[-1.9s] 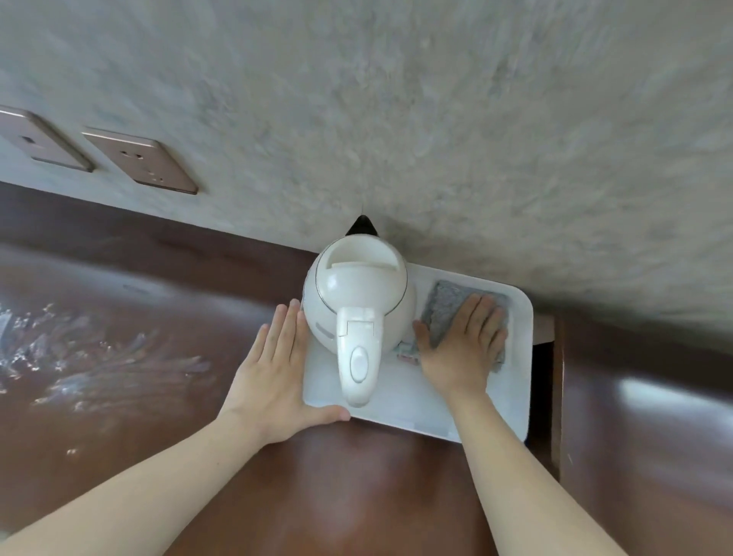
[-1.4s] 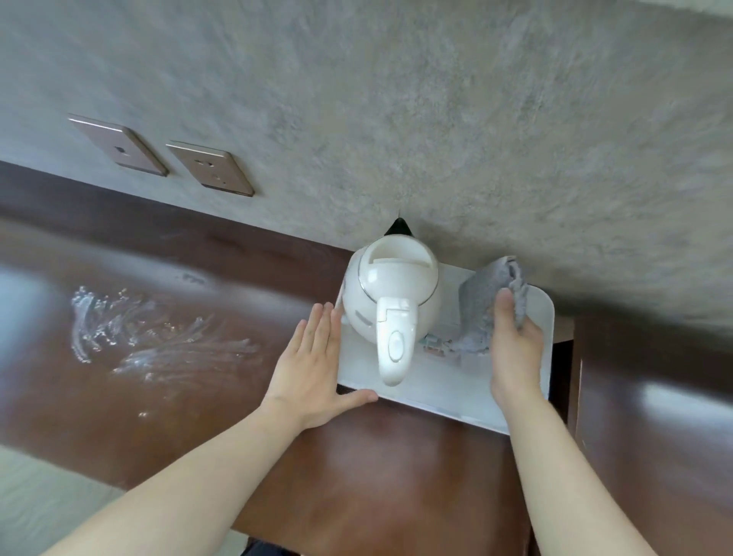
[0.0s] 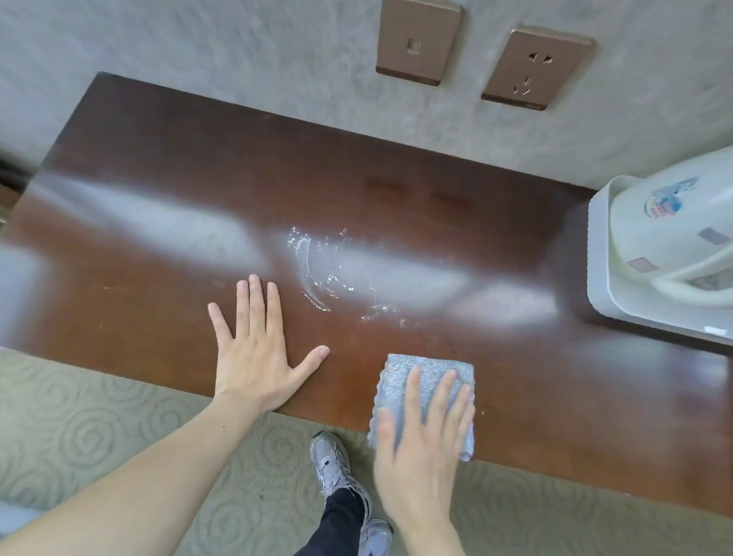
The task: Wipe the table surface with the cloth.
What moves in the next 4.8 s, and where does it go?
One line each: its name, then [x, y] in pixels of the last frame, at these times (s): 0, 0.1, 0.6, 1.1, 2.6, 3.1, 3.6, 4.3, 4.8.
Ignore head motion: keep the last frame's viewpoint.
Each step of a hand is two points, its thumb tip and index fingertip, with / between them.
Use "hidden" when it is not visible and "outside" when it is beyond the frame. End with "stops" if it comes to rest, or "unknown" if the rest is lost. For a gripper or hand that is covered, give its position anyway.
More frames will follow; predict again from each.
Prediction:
folded gray cloth: [424, 404] [421, 401] [453, 272] [422, 304] [378, 271] [382, 282] [373, 276] [369, 367] [379, 295]
left hand: [323, 342]/[268, 292] [322, 341]/[269, 290] [317, 338]/[269, 290] [312, 334]/[268, 291] [308, 335]/[268, 288] [307, 334]/[269, 289] [301, 328]/[268, 287] [300, 328]/[267, 284] [267, 293]/[253, 259]
right hand: [394, 406]/[429, 368] [387, 399]/[422, 365] [425, 265]/[466, 240] [393, 309]/[421, 274] [342, 279]/[366, 243] [354, 291]/[373, 252] [336, 282]/[364, 246] [331, 362]/[371, 331] [356, 290]/[384, 262]

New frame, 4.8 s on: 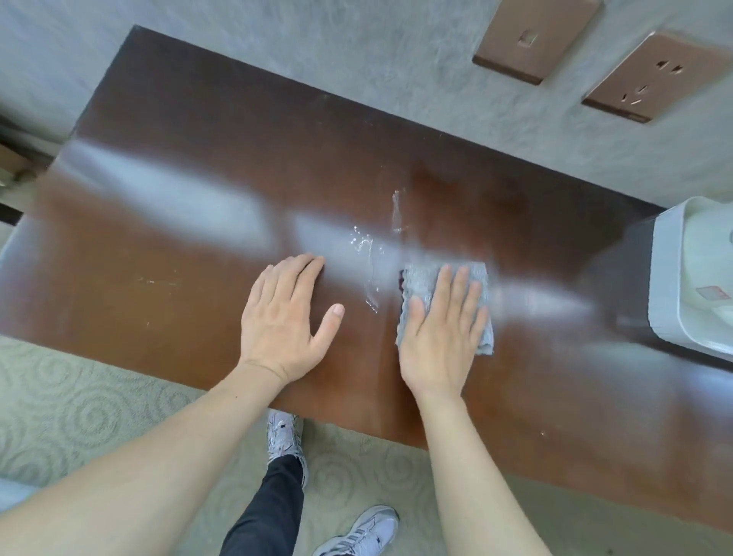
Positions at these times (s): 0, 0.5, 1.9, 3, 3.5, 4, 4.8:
folded gray cloth: [446, 307] [404, 286] [350, 142] [401, 178] [313, 121] [385, 232] [374, 299]
left hand: [335, 301]/[314, 260] [335, 226]/[309, 172] [332, 216]/[311, 183] [333, 221]/[309, 183] [331, 215]/[309, 181] [331, 216]/[310, 182] [316, 207]/[308, 172]
right hand: [422, 301]/[451, 272] [379, 276]/[424, 254] [322, 136]/[354, 105] [385, 175]/[390, 152] [299, 132]/[289, 101] [365, 231]/[377, 203] [340, 299]/[370, 267]

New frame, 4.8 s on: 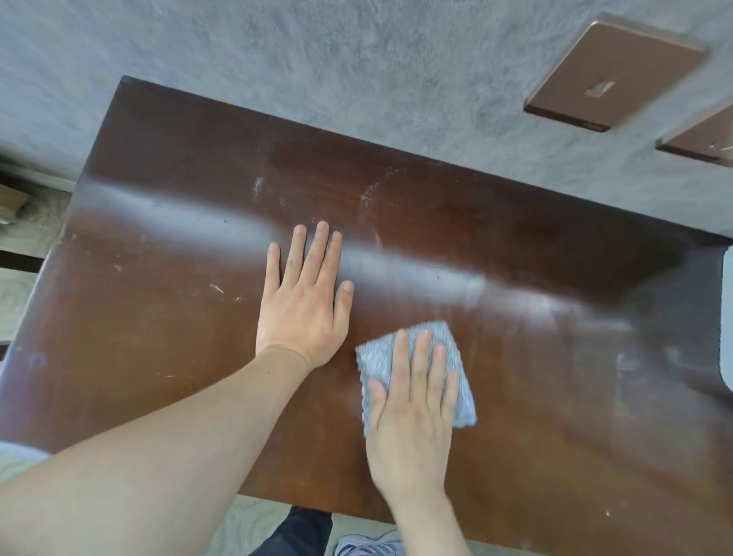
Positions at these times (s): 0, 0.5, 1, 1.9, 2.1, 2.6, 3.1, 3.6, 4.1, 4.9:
folded gray cloth: [415, 377] [424, 308] [390, 376] [349, 351] [361, 259] [320, 229] [266, 162] [301, 269] [260, 162] [370, 467]
left hand: [344, 278]/[330, 233] [336, 284]/[325, 231] [237, 303]/[208, 255] [238, 301]/[207, 258] [238, 299]/[207, 257] [238, 299]/[208, 257] [239, 298]/[210, 256] [238, 298]/[208, 255] [238, 299]/[209, 254] [246, 345]/[231, 296]
right hand: [377, 380]/[406, 337] [393, 311]/[416, 267] [346, 384]/[375, 336] [319, 375]/[326, 323] [331, 264]/[361, 216] [294, 247]/[297, 198] [236, 156]/[249, 119] [276, 291]/[287, 239] [229, 170]/[235, 126] [335, 490]/[348, 430]

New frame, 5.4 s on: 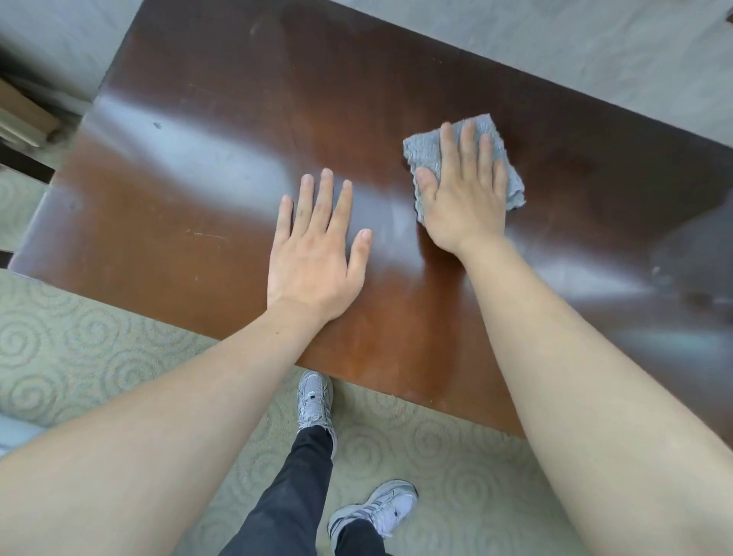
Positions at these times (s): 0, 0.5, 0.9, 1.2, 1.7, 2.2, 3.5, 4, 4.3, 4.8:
folded gray cloth: [463, 169] [450, 331] [441, 110] [435, 180] [433, 185] [455, 209] [599, 298] [707, 237] [631, 363] [704, 228]
left hand: [362, 228]/[340, 181] [374, 236]/[352, 191] [376, 233]/[350, 193] [375, 231]/[351, 194] [376, 231]/[351, 195] [379, 242]/[351, 196] [523, 246]/[514, 184] [528, 247]/[510, 184] stops
right hand: [428, 173]/[454, 132] [414, 335]/[439, 292] [409, 111]/[432, 74] [403, 193]/[423, 152] [401, 191]/[419, 151] [420, 224]/[439, 181] [563, 287]/[598, 265] [675, 218]/[716, 204] [595, 339]/[638, 330] [670, 216]/[707, 195]

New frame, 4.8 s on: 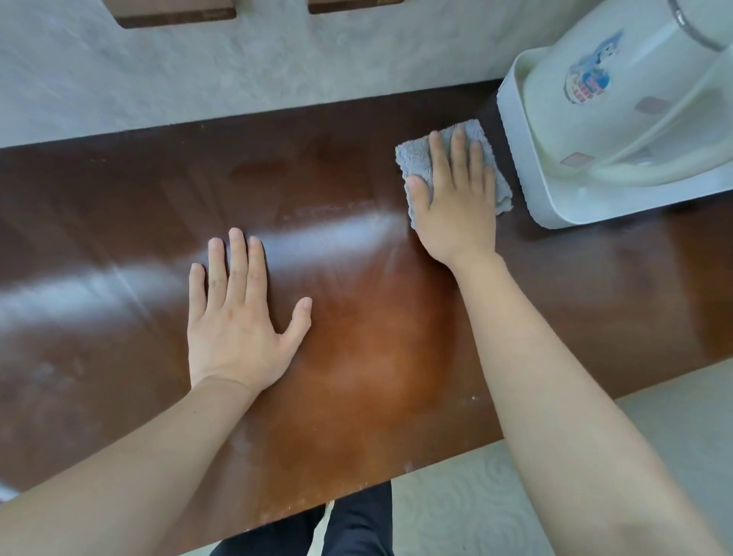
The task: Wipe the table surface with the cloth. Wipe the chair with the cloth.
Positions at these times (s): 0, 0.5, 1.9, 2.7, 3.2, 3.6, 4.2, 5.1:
folded gray cloth: [452, 174] [377, 410] [408, 345] outside hidden hidden hidden outside
left hand: [299, 296]/[244, 241] [301, 295]/[246, 239] [281, 304]/[252, 251] outside unknown
right hand: [418, 180]/[441, 139] [333, 419]/[364, 371] [365, 348]/[401, 303] outside unknown

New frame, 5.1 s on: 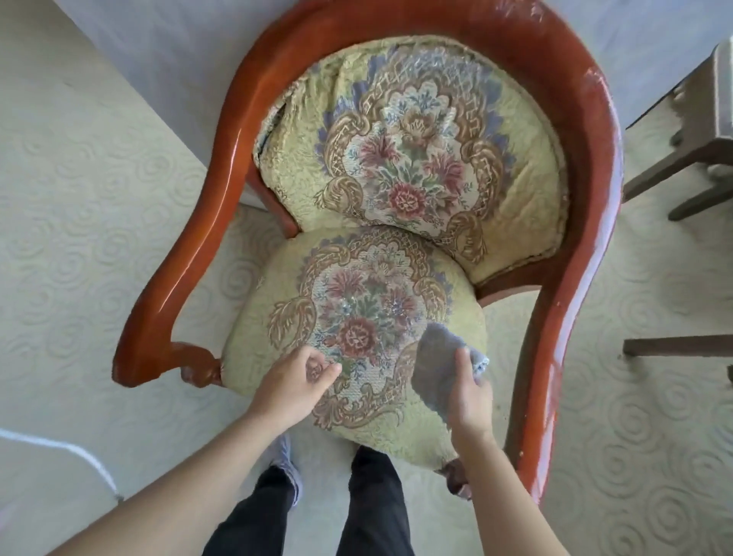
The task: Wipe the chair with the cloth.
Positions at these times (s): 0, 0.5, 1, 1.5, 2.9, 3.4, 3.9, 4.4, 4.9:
folded gray cloth: [444, 367] [452, 310] [413, 304] [394, 304] [428, 317] [388, 344] [441, 326] [356, 276] [348, 370]
left hand: [338, 364]/[326, 360] [341, 330]/[317, 284] [341, 329]/[316, 283] [339, 328]/[315, 284] [335, 347]/[311, 298] [334, 349]/[313, 300] [337, 340]/[321, 289] [337, 345]/[319, 293] [324, 364]/[309, 307]
right hand: [461, 346]/[442, 360] [447, 313]/[439, 327] [391, 311]/[408, 294] [407, 303]/[396, 293] [444, 316]/[429, 318] [367, 347]/[384, 331] [447, 327]/[425, 331] [339, 287]/[346, 269] [353, 382]/[334, 388]

